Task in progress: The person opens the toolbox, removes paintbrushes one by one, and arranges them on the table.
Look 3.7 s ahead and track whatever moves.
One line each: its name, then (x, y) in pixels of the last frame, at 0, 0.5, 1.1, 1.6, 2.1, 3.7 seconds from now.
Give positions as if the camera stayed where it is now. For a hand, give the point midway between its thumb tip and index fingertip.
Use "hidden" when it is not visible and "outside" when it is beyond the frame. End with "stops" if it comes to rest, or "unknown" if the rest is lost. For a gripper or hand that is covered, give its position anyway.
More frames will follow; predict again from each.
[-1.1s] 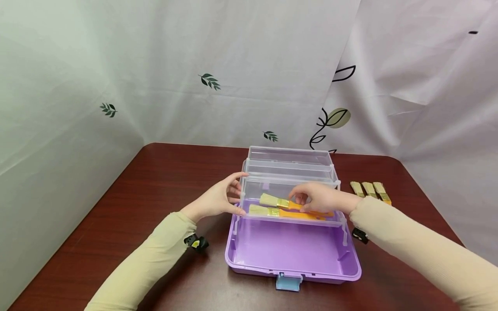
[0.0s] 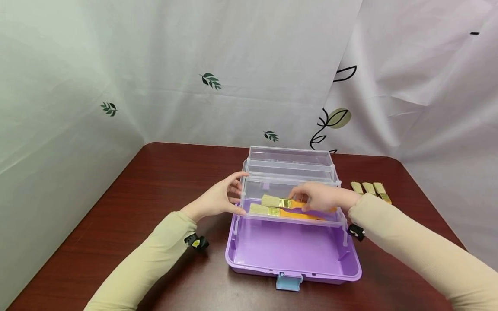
orange-handled paintbrush: (297, 205) (299, 201) (300, 188) (304, 187) (309, 196) (358, 204)
right hand: (295, 208) (294, 205) (295, 192) (298, 189) (302, 197) (358, 204)

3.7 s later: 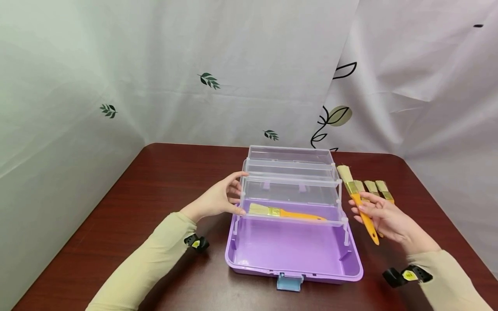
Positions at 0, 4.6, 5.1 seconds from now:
orange-handled paintbrush: (359, 203) (402, 204) (402, 204)
right hand: (359, 204) (416, 205) unknown

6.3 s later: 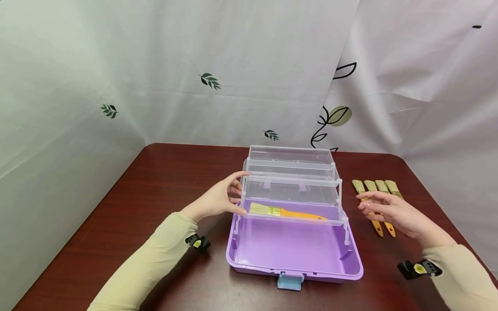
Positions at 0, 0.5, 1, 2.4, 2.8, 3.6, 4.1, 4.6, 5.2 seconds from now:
right hand: (362, 203) (342, 201) (315, 202) (289, 211) stops

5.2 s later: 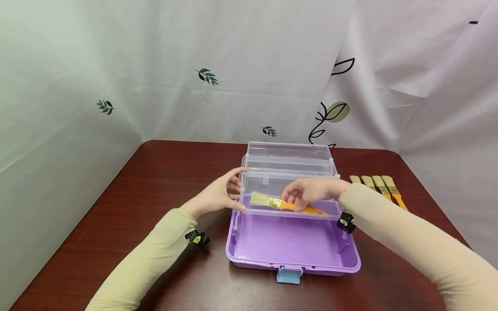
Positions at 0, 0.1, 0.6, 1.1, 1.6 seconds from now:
orange-handled paintbrush: (289, 206) (289, 205) (289, 197) (294, 184) (308, 186)
right hand: (289, 210) (288, 210) (289, 202) (293, 192) (302, 190)

